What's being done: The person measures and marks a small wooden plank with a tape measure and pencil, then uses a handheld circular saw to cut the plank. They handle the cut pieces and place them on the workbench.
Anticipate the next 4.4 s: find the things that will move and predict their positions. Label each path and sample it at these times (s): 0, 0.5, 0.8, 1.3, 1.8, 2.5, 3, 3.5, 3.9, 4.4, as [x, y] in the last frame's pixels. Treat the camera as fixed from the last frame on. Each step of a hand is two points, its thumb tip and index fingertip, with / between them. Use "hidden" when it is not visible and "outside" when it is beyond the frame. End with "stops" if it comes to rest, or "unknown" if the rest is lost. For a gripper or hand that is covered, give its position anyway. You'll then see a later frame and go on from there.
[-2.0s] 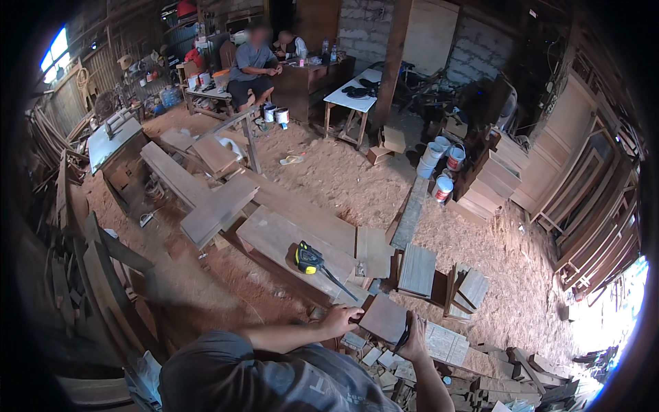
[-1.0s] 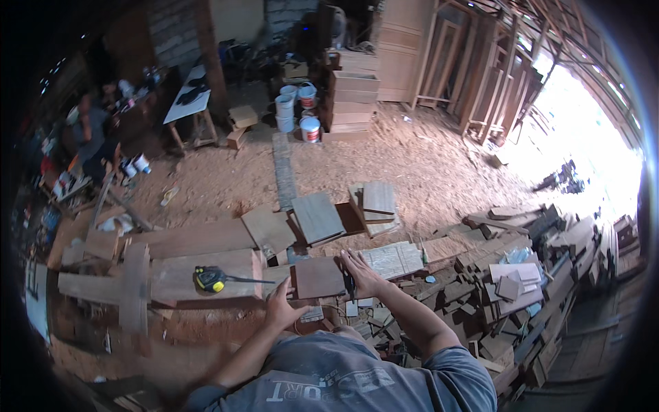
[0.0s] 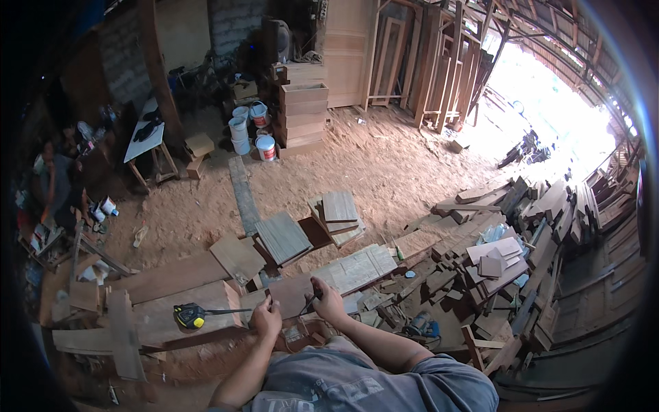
small reddish-brown square plank: [292, 296] [301, 292] [303, 291] [303, 288] [299, 293] [298, 291] [311, 322] [293, 343] stops
small grey-brown square plank: hidden hidden hidden hidden hidden hidden [287, 295] [289, 299] [290, 280] [287, 301]
dark pencil: [310, 303] [317, 300] [319, 300] [326, 296] [334, 295] [327, 295] [352, 303] [312, 299] [328, 258] [314, 301]
left hand: [278, 302]/[270, 296] [283, 299]/[276, 293] [284, 298]/[275, 293] [288, 297]/[281, 293] [280, 315]/[279, 304] [284, 319]/[278, 305] [294, 328]/[289, 322] [280, 358]/[273, 350] stops
right hand: [307, 295]/[315, 279] [314, 291]/[322, 275] [317, 284]/[322, 271] [319, 285]/[324, 273] [323, 287]/[328, 276] [321, 289]/[330, 276] [335, 304]/[330, 296] [311, 308]/[296, 283] [300, 264]/[302, 262] [311, 314]/[288, 276]

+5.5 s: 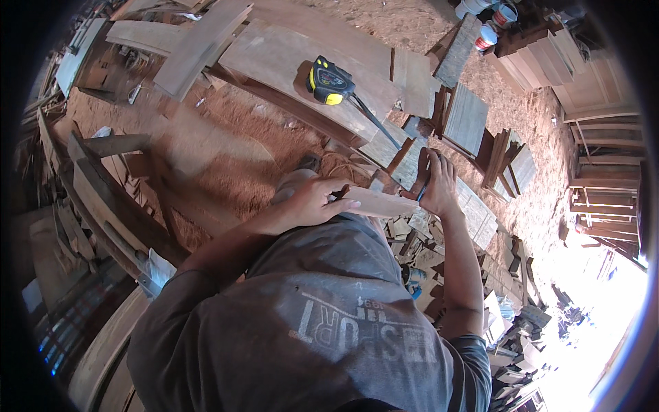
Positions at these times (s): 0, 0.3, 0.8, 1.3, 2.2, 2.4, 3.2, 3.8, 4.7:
small reddish-brown square plank: [379, 203] [380, 202] [397, 194] [431, 176] [418, 167] [418, 168] [417, 166] [424, 172] [420, 172]
dark pencil: [423, 187] [424, 187] [457, 212] [434, 201] [424, 190] [422, 189] [422, 192] [448, 191] [409, 217]
left hand: [357, 206]/[350, 193] [359, 205]/[351, 192] [388, 187]/[383, 176] [400, 163]/[397, 154] [390, 181]/[397, 162] [390, 181]/[397, 163] [390, 178]/[396, 159] [391, 178]/[395, 159] [385, 176]/[393, 158]
right hand: [407, 192]/[431, 148] [407, 192]/[430, 147] [439, 204]/[477, 169] [417, 200]/[452, 161] [407, 194]/[436, 149] [408, 190]/[435, 149] [412, 189]/[436, 147] [424, 190]/[462, 152] [418, 204]/[439, 191]

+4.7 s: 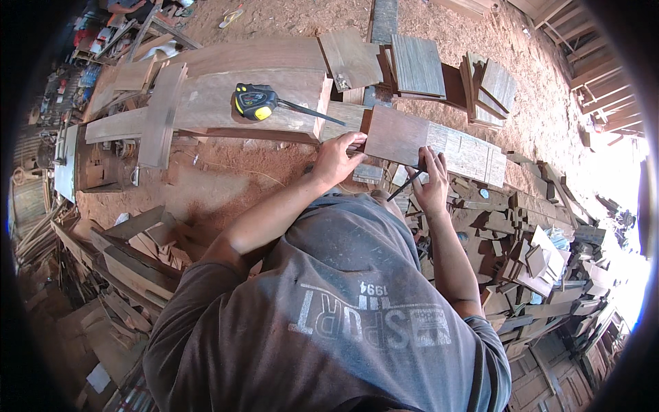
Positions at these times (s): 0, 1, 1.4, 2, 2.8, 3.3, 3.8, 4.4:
small reddish-brown square plank: [396, 136] [398, 136] [399, 135] [401, 134] [400, 136] [399, 135] [409, 141] [398, 134]
dark pencil: [406, 184] [412, 182] [413, 182] [413, 179] [419, 185] [419, 187] [441, 190] [448, 142]
left hand: [364, 155]/[364, 135] [373, 152]/[369, 128] [372, 145]/[370, 127] [372, 147]/[370, 128] [370, 157]/[370, 129] [371, 156]/[370, 136] [383, 141]/[380, 125] [361, 148]/[366, 129]
right hand: [409, 168]/[424, 147] [413, 169]/[433, 146] [415, 167]/[433, 145] [417, 166]/[433, 144] [418, 169]/[433, 150] [417, 171]/[432, 151] [441, 161]/[449, 151] [430, 121]/[429, 123]

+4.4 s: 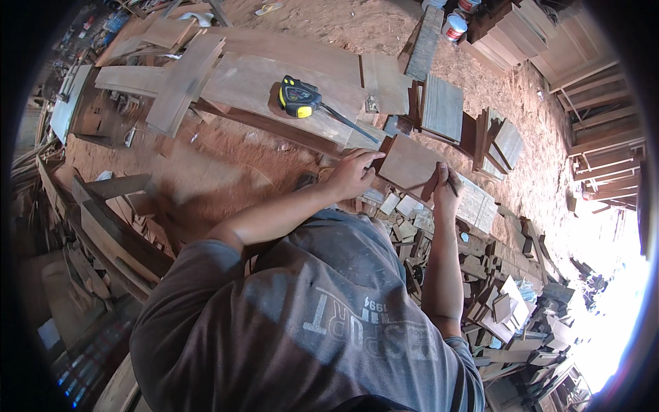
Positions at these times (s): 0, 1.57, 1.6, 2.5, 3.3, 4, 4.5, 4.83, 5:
small reddish-brown square plank: [410, 166] [408, 167] [408, 166] [437, 180] [456, 181] [448, 175] [443, 170] [445, 171] [447, 175]
dark pencil: [452, 183] [417, 219] [415, 219] [441, 230] [468, 244] [477, 246] [475, 247] [466, 239] [464, 236]
left hand: [374, 170]/[383, 154] [380, 182]/[381, 161] [380, 182]/[381, 161] [417, 201]/[438, 189] [423, 190]/[422, 152] [413, 178]/[419, 163] [405, 168]/[412, 159] [409, 174]/[420, 160] [416, 183]/[429, 171]
right hand: [441, 161]/[439, 162] [414, 202]/[436, 184] [414, 202]/[435, 184] [439, 199]/[437, 190] [463, 213]/[452, 190] [475, 212]/[465, 198] [476, 208]/[469, 193] [458, 207]/[457, 190] [453, 204]/[451, 188]

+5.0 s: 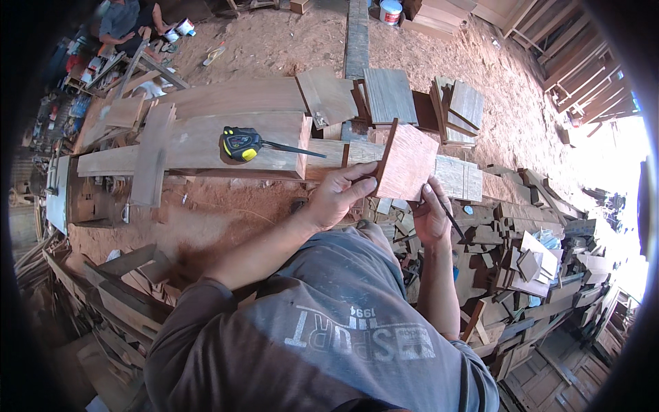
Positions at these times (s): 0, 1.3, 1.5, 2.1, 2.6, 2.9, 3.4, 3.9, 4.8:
small reddish-brown square plank: [408, 162] [415, 157] [385, 166] [372, 168] [371, 165] [370, 165] [370, 165] [371, 166] [380, 165]
dark pencil: [449, 214] [446, 175] [396, 160] [394, 190] [396, 186] [395, 186] [392, 187] [397, 185] [421, 183]
left hand: [372, 182]/[386, 165] [364, 208]/[361, 198] [343, 188]/[337, 174] [353, 193]/[346, 172] [355, 189]/[349, 173] [355, 189]/[349, 175] [354, 189]/[349, 176] [349, 190]/[344, 175] [354, 181]/[348, 164]
right hand: [426, 187]/[421, 171] [422, 145]/[426, 142] [375, 148]/[386, 135] [384, 196]/[377, 140] [384, 192]/[380, 137] [384, 193]/[380, 137] [380, 189]/[377, 138] [387, 196]/[384, 135] [397, 195]/[402, 148]

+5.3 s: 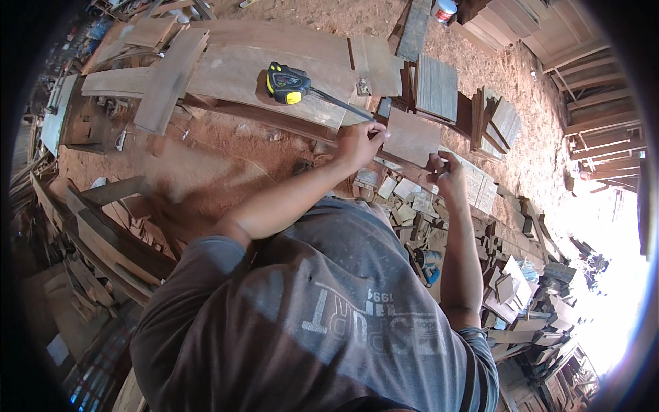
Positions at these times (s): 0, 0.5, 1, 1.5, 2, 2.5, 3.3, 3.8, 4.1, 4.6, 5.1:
small reddish-brown square plank: [412, 138] [407, 147] stops
dark pencil: [441, 173] [422, 191] [425, 195] [427, 196] [429, 199] [414, 203] [416, 204] [418, 205] [416, 205] [417, 202] [420, 176]
left hand: [388, 135]/[383, 131] [382, 151]/[380, 140] [377, 165]/[378, 145] [377, 166]/[379, 145] [374, 165]/[375, 144] [371, 164]/[371, 147] [373, 163]/[372, 151] [373, 164]/[373, 152] [373, 164]/[372, 153] [372, 165]/[371, 151] [385, 147]/[378, 129]
right hand: [433, 155]/[434, 155] [422, 170]/[433, 167] [424, 171]/[433, 163] [425, 172]/[433, 164] [430, 174]/[437, 167] [415, 186]/[426, 178] [414, 187]/[424, 178] [418, 187]/[427, 180] [416, 187]/[425, 180] [415, 186]/[424, 178] [425, 164]/[437, 157]

